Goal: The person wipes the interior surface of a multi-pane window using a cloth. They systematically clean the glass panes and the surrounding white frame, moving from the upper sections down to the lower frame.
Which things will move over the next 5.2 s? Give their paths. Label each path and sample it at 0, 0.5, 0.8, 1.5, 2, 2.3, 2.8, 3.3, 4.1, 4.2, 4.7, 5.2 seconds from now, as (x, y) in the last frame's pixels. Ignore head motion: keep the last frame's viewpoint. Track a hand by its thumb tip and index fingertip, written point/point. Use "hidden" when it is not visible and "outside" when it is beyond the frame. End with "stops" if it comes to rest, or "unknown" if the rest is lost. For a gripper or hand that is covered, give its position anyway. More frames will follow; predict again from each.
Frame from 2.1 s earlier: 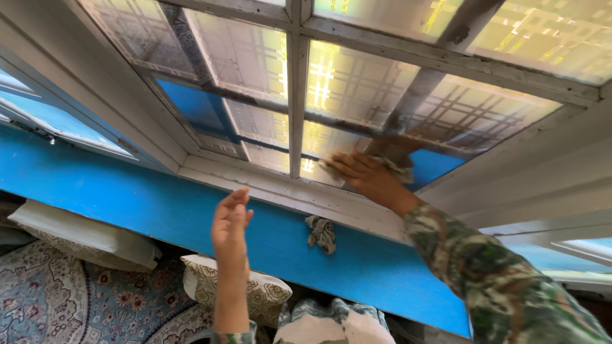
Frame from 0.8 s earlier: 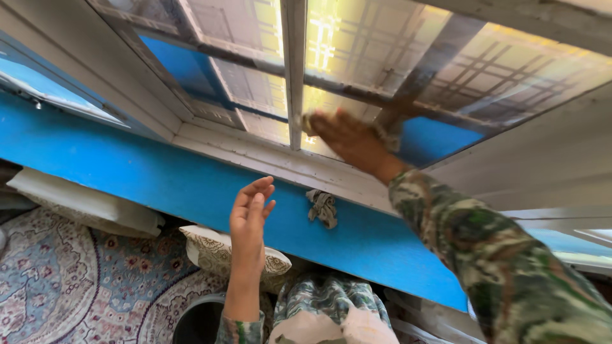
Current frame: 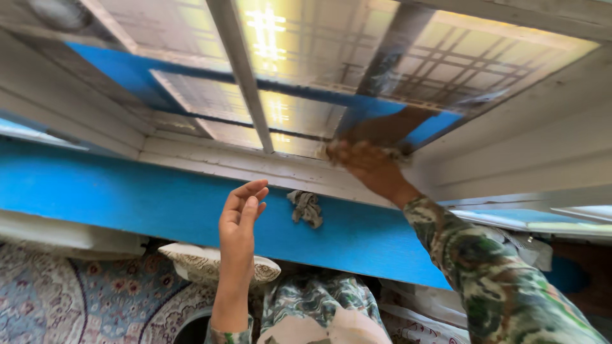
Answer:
large beige cloth: (368, 154) (429, 86) (356, 148) (274, 50) (487, 123) (413, 134) (443, 125) (406, 47) (383, 126) (358, 93) (431, 115) (319, 116)
left hand: (253, 197)/(261, 185) (248, 200)/(257, 190) (280, 217)/(277, 201) (303, 61)/(256, 46) (470, 131)/(498, 118) (410, 138)/(420, 128) (431, 139)/(449, 134) (408, 59)/(413, 35) (378, 140)/(394, 136) (359, 106)/(363, 83) (414, 132)/(437, 111) (320, 106)/(289, 81)
right hand: (352, 163)/(336, 147) (421, 108)/(430, 87) (366, 165)/(353, 148) (423, 193)/(435, 162) (516, 204)/(512, 184) (546, 203)/(537, 185) (573, 185)/(554, 167) (562, 164)/(540, 147) (542, 157)/(522, 143) (540, 154)/(521, 141) (524, 151)/(506, 136) (528, 160)/(506, 147)

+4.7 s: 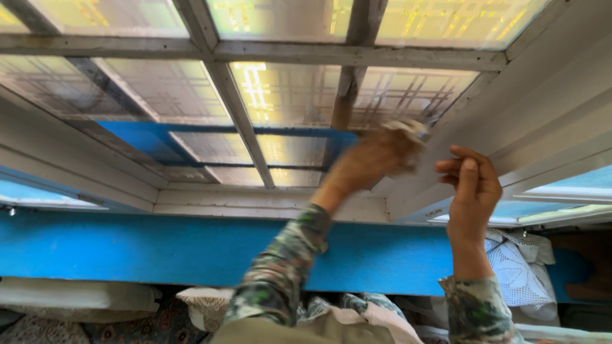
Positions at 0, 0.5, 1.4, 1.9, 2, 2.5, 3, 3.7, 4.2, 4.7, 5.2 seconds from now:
large beige cloth: (402, 141) (308, 155) (290, 136) (392, 161) (357, 175) (390, 133) (329, 141) (317, 190) (385, 149) (338, 176) (275, 169)
left hand: (390, 157)/(405, 138) (308, 147)/(279, 131) (288, 141)/(272, 120) (384, 184)/(401, 168) (352, 187)/(369, 172) (393, 136)/(401, 114) (318, 154)/(335, 138) (329, 185)/(325, 185) (364, 142)/(384, 130) (359, 152)/(362, 157) (305, 174)/(302, 167)
right hand: (470, 158)/(454, 149) (475, 165)/(457, 157) (464, 164)/(448, 158) (471, 156)/(455, 151) (473, 157)/(457, 151) (484, 159)/(465, 153) (473, 163)/(456, 157) (438, 180)/(424, 178) (449, 186)/(433, 182) (438, 205)/(423, 198) (398, 216)/(397, 193)

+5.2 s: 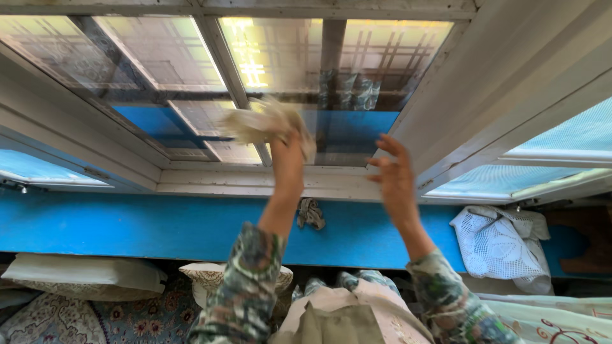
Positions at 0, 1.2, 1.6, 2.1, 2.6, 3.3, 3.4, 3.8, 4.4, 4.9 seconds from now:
large beige cloth: (270, 126) (304, 149) (363, 154) (263, 161) (328, 157) (413, 79) (389, 71) (270, 76) (368, 112) (368, 129)
left hand: (298, 129)/(295, 125) (271, 196)/(264, 181) (252, 217)/(248, 206) (228, 244)/(226, 234) (233, 232)/(232, 221) (238, 221)/(241, 209) (236, 226)/(239, 214) (230, 240)/(234, 226) (245, 216)/(251, 203) (251, 204)/(257, 192)
right hand: (385, 159)/(384, 140) (300, 151)/(319, 144) (359, 150)/(363, 152) (261, 165)/(263, 166) (315, 145)/(307, 150) (425, 80)/(419, 67) (380, 81)/(412, 62) (259, 102)/(241, 66) (366, 125)/(349, 115) (359, 139)/(347, 133)

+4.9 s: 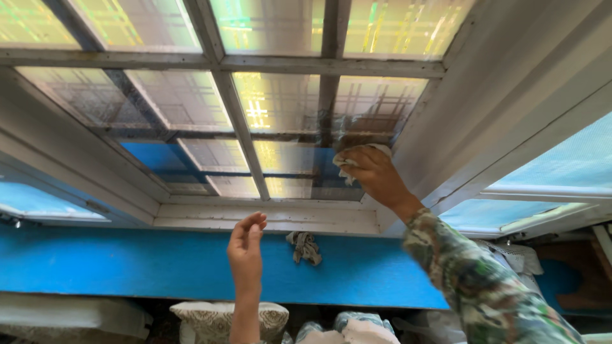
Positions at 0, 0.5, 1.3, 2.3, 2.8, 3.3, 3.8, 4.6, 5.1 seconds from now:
large beige cloth: (359, 161) (346, 171) (339, 130) (286, 150) (271, 97) (324, 91) (386, 115) (382, 139) (377, 132)
left hand: (256, 226)/(261, 215) (255, 228)/(260, 217) (214, 249)/(218, 238) (287, 147)/(279, 136) (288, 95)/(263, 82) (341, 91)/(328, 83) (397, 133)/(411, 121) (390, 150)/(400, 138) (386, 145)/(393, 136)
right hand: (351, 168)/(341, 164) (345, 179)/(333, 171) (344, 141)/(337, 124) (316, 135)/(304, 130) (374, 114)/(357, 111) (427, 133)/(412, 128) (444, 146)/(434, 139) (455, 105)/(474, 75) (454, 116)/(464, 80)

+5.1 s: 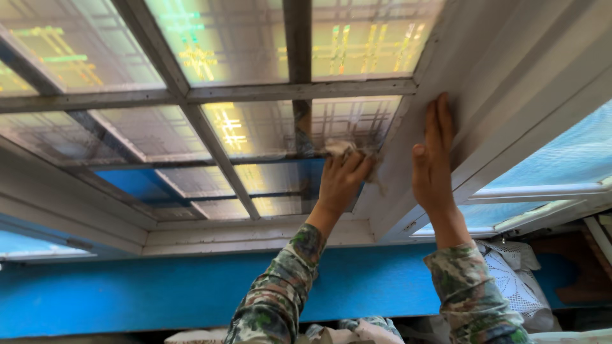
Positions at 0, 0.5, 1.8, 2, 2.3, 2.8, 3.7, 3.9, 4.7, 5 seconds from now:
large beige cloth: (352, 156) (277, 143) (264, 182) (308, 163) (338, 191) (244, 260) (234, 281) stops
small grey crumpled rag: (305, 265) (305, 265) (305, 265) (305, 265) (305, 265) (305, 265) (305, 265) (249, 252) (195, 187) (169, 102)
left hand: (364, 168)/(370, 158) (280, 142)/(275, 132) (266, 185)/(255, 172) (306, 164)/(286, 155) (340, 196)/(343, 188) (237, 251)/(225, 248) (243, 271)/(235, 270) (230, 257)/(225, 252) (92, 222)/(101, 208) outside
right hand: (419, 146)/(431, 103) (390, 148)/(414, 110) (382, 162)/(408, 125) (380, 163)/(408, 127) (389, 169)/(415, 136) (306, 264)/(300, 250) (268, 266)/(262, 266) (244, 263)/(239, 260) (117, 220)/(115, 196) (69, 139)/(42, 131)

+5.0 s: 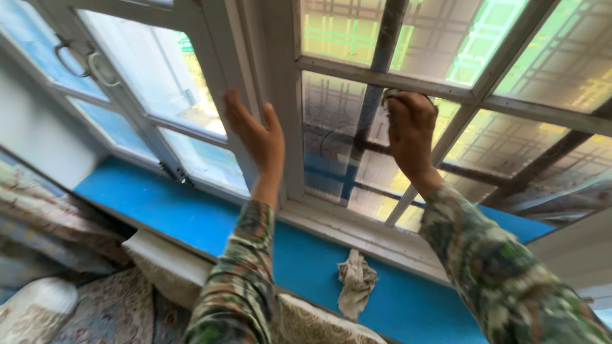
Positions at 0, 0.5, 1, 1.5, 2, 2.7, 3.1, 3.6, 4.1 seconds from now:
small grey crumpled rag: (406, 103) (417, 124) (359, 123) (336, 124) (343, 86) (344, 150) (356, 95) (368, 157) (335, 130)
left hand: (268, 106)/(234, 90) (264, 81)/(235, 61) (256, 87)/(230, 64) (255, 82)/(229, 61) (254, 83)/(228, 64) (254, 83)/(229, 65) (256, 83)/(233, 65) (259, 86)/(234, 70) (263, 86)/(239, 69)
right hand: (391, 115)/(389, 103) (391, 122)/(378, 106) (352, 129)/(337, 121) (328, 131)/(309, 120) (322, 92)/(307, 80) (332, 159)/(314, 147) (337, 102)/(318, 87) (359, 164)/(339, 151) (333, 134)/(311, 124)

